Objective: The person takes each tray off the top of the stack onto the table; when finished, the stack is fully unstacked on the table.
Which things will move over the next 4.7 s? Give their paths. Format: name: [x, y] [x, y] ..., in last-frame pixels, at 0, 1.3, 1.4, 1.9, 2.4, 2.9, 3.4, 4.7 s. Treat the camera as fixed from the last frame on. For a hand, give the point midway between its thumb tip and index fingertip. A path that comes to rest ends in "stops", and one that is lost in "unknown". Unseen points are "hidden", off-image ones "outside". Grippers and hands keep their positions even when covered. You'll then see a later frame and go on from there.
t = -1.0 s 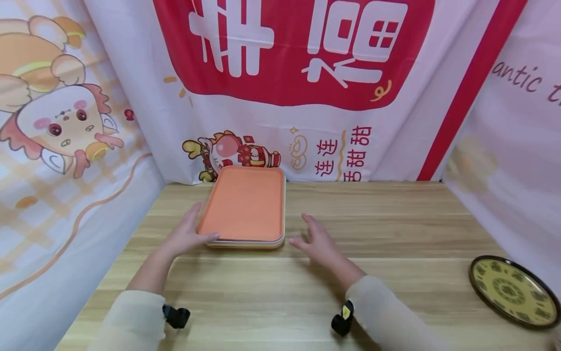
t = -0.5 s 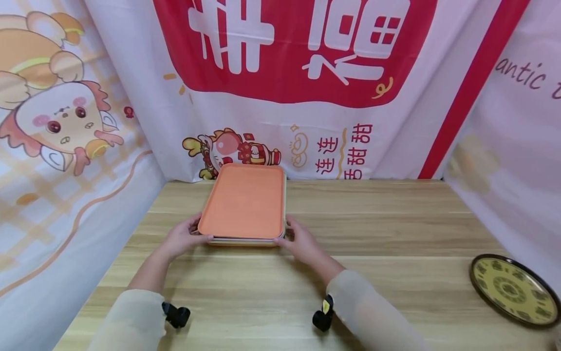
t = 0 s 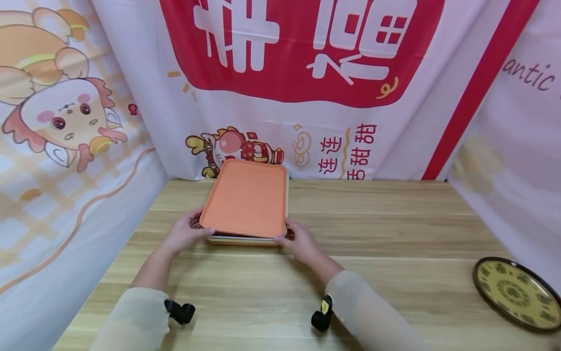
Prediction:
orange tray: [247, 198] [200, 189] [184, 193] [156, 211] [164, 214] [170, 217] stops
left hand: [207, 217] [144, 209] [126, 215] [95, 232] unknown

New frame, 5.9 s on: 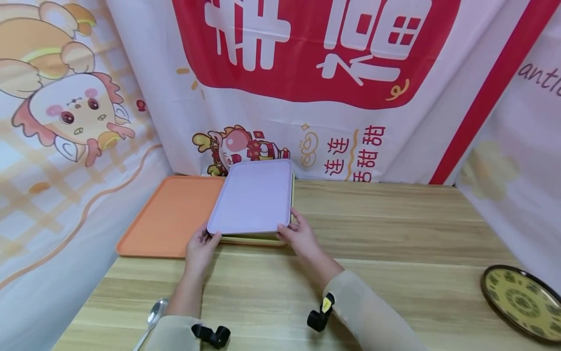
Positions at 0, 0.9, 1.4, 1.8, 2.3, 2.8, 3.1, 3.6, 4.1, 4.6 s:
purple tray: [254, 196] [279, 178] [321, 181] [343, 195] [334, 207] [331, 209] stops
right hand: [280, 217] [315, 206] [355, 208] [376, 220] [367, 228] [364, 231] [363, 237] [359, 227] [308, 219] [287, 224]

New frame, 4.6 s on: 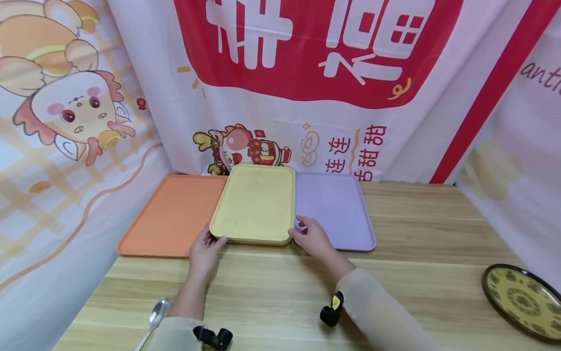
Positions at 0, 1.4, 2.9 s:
yellow tray: [255, 203] [253, 197] [368, 179]
right hand: [288, 223] [283, 217] [409, 205]

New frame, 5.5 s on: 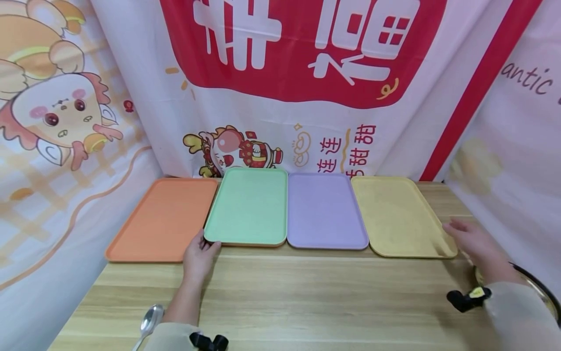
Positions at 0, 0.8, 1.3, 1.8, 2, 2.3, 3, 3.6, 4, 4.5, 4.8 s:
green tray: [249, 206] [249, 206] [249, 206] [249, 206] [248, 205] [249, 205] [249, 202] [259, 199] [290, 198] [323, 217] [328, 239]

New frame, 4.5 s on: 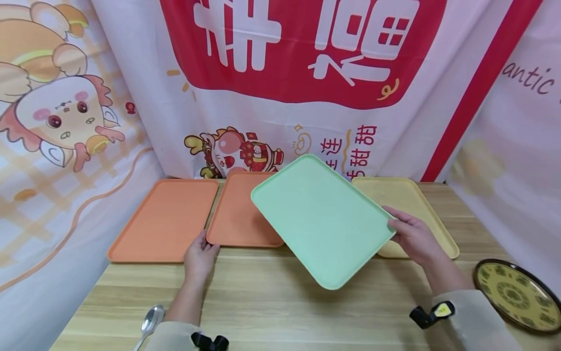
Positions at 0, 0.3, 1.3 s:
green tray: [323, 217] [328, 240] [332, 293]
right hand: [379, 214] [386, 220] [369, 238]

